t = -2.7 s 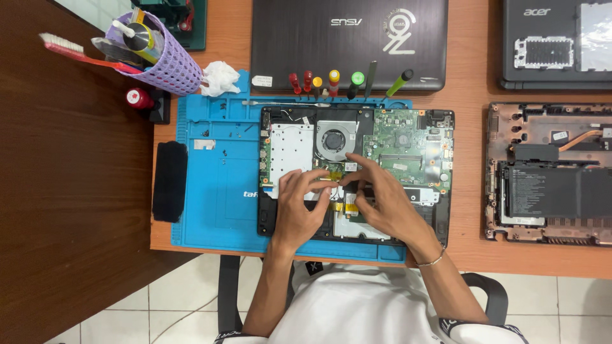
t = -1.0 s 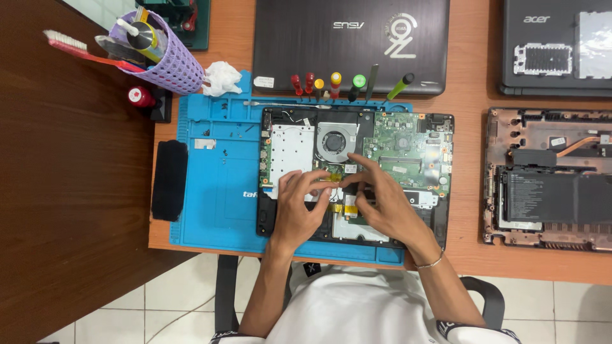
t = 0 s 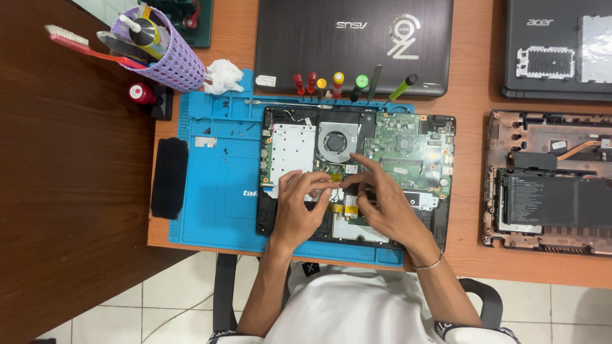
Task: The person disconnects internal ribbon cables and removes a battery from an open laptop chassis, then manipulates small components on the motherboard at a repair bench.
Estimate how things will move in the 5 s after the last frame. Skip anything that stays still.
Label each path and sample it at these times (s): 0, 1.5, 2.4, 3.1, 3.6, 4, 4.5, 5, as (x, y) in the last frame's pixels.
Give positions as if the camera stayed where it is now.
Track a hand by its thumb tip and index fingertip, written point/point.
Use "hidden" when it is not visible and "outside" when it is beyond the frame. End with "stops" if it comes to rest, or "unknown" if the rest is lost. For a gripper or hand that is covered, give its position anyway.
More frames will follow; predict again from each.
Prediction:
left hand: (331, 191)/(328, 180) (317, 184)/(317, 173) (311, 182)/(311, 170) (310, 182)/(310, 170) (309, 181)/(310, 169) (307, 182)/(306, 170) (309, 183)/(306, 172) (302, 182)/(297, 166)
right hand: (362, 199)/(354, 154) (350, 195)/(342, 155) (328, 185)/(321, 155) (330, 186)/(319, 161) (328, 187)/(316, 168) (322, 186)/(308, 167) (328, 189)/(312, 167) (331, 189)/(301, 166)

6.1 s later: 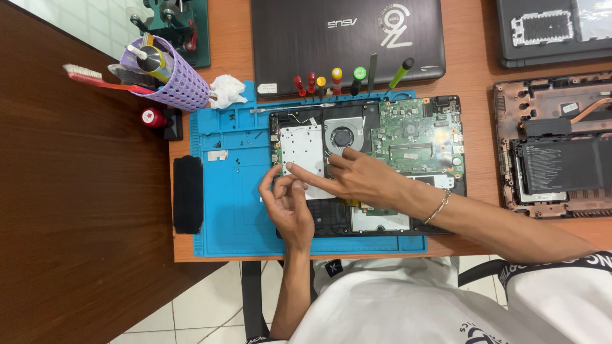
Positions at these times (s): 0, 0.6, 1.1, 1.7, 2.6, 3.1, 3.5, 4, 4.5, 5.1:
left hand: (298, 183)/(279, 167) (298, 182)/(279, 167) (300, 183)/(285, 166) (321, 184)/(317, 170) (326, 192)/(322, 177) (324, 193)/(320, 179) (318, 192)/(315, 176) (264, 201)/(260, 188) (264, 197)/(258, 183) (271, 193)/(280, 180)
right hand: (340, 182)/(294, 167) (341, 184)/(294, 166) (350, 181)/(322, 131) (354, 201)/(346, 150) (358, 197)/(360, 151) (367, 195)/(365, 158) (379, 189)/(382, 155) (321, 208)/(309, 171) (296, 209)/(278, 176) (303, 198)/(292, 166)

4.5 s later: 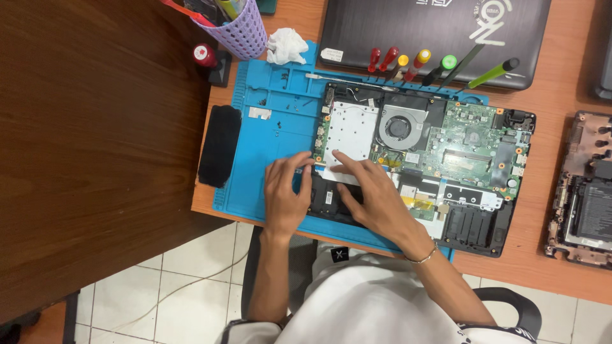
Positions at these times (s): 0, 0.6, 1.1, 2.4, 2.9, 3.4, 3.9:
left hand: (308, 168)/(308, 153) (316, 166)/(332, 156) (319, 169)/(333, 162) (303, 176)/(304, 163) (303, 174)/(301, 159) (307, 176)/(305, 159) (320, 176)/(313, 159)
right hand: (340, 191)/(335, 152) (351, 182)/(351, 146) (353, 180)/(356, 143) (333, 188)/(324, 144) (326, 187)/(316, 140) (348, 190)/(344, 151) (379, 185)/(389, 139)

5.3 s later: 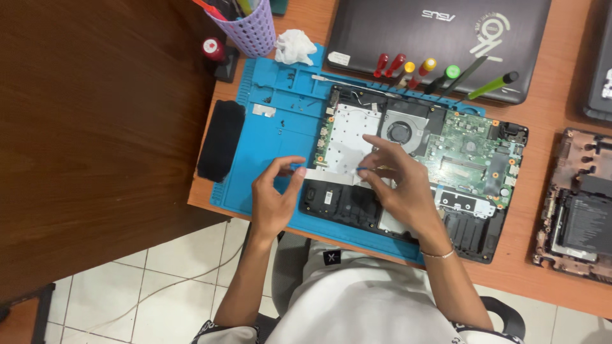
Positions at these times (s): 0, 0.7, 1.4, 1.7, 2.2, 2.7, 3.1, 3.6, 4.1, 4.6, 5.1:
wide white ribbon cable with blue ends: (331, 178) (290, 152) (292, 147) (298, 148) stops
left hand: (304, 169)/(302, 159) (265, 171)/(267, 165) (273, 170)/(274, 164) (286, 162)/(281, 169) (372, 170)/(363, 175) (414, 193)/(422, 175) (417, 196)/(418, 187) (415, 196)/(417, 186) (437, 195)/(442, 183) stops
right hand: (360, 174)/(364, 137) (292, 122)/(284, 93) (295, 116)/(278, 87) (328, 133)/(323, 109) (429, 198)/(438, 179) (459, 209)/(471, 187) (464, 205)/(475, 182) (459, 199)/(469, 177) (459, 198)/(471, 179) (461, 197)/(471, 179) (461, 195)/(472, 173)

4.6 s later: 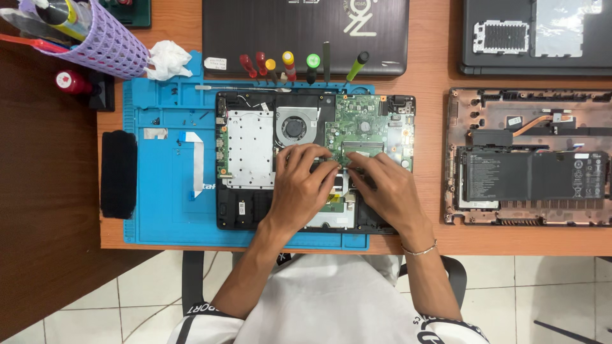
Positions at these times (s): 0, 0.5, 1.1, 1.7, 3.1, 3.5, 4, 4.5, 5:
left hand: (335, 173)/(336, 165) (333, 173)/(335, 164) (333, 187)/(337, 177) (328, 189)/(345, 183) (320, 208)/(321, 187) (319, 198)/(319, 187) (316, 194)/(323, 192) (310, 198)/(321, 197) (324, 207)/(321, 203)
right hand: (351, 172)/(351, 154) (352, 171)/(351, 148) (357, 188)/(361, 162) (357, 191)/(358, 162) (344, 203)/(343, 182) (346, 202)/(346, 188) (345, 208)/(340, 199) (340, 203)/(337, 194) (339, 199)/(340, 191)

